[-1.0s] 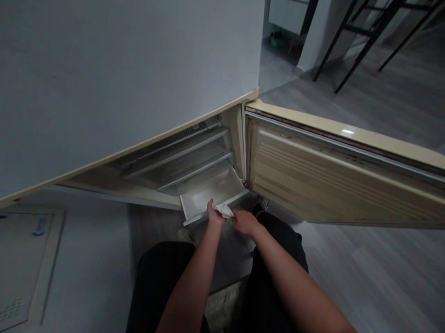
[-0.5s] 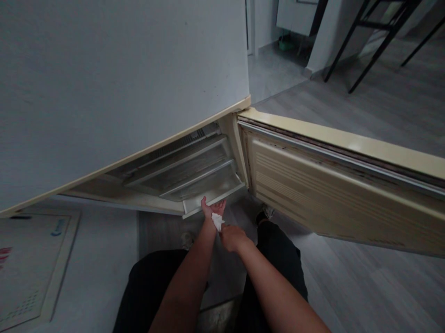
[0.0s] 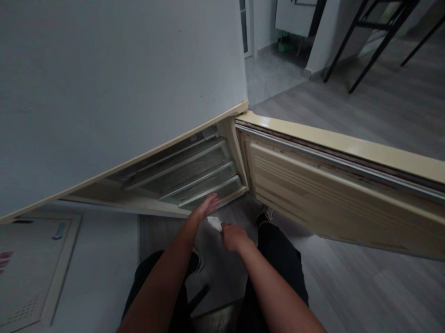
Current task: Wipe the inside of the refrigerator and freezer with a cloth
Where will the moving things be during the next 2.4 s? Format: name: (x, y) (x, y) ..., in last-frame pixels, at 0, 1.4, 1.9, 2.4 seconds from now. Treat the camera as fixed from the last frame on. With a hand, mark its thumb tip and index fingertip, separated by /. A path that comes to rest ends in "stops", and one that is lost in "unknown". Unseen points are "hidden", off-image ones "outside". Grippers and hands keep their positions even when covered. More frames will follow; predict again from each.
white cloth: (215, 223) (245, 217) (283, 239) (263, 221)
right hand: (224, 238)/(222, 229) (252, 223)/(253, 224) (289, 243)/(284, 241) (271, 228)/(269, 231)

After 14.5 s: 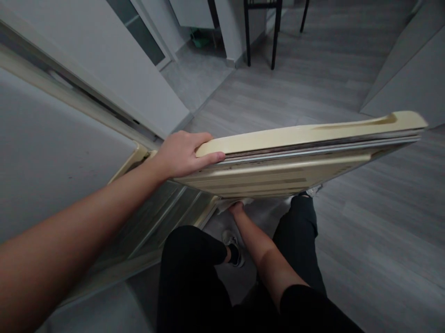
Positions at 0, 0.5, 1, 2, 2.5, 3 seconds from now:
white cloth: hidden (270, 202) (359, 163) (262, 264) outside outside
cream-edged freezer door: (285, 168) (254, 183) (250, 199) (246, 283) outside (132, 294)
left hand: (226, 155)/(211, 151) (226, 156)/(212, 146) (220, 229)/(216, 201) outside outside outside/(90, 324)

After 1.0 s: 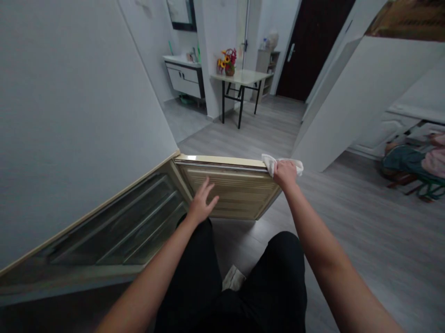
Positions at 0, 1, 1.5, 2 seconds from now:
white cloth: (275, 166) (242, 203) (177, 265) (213, 279)
cream-edged freezer door: (233, 188) (233, 221) (182, 260) (141, 257)
left hand: (218, 197)/(214, 186) (199, 310)/(198, 298) (166, 320)/(177, 290) outside/(70, 311)
right hand: (276, 161)/(277, 165) (240, 200)/(243, 204) (178, 262)/(185, 253) (218, 280)/(216, 279)

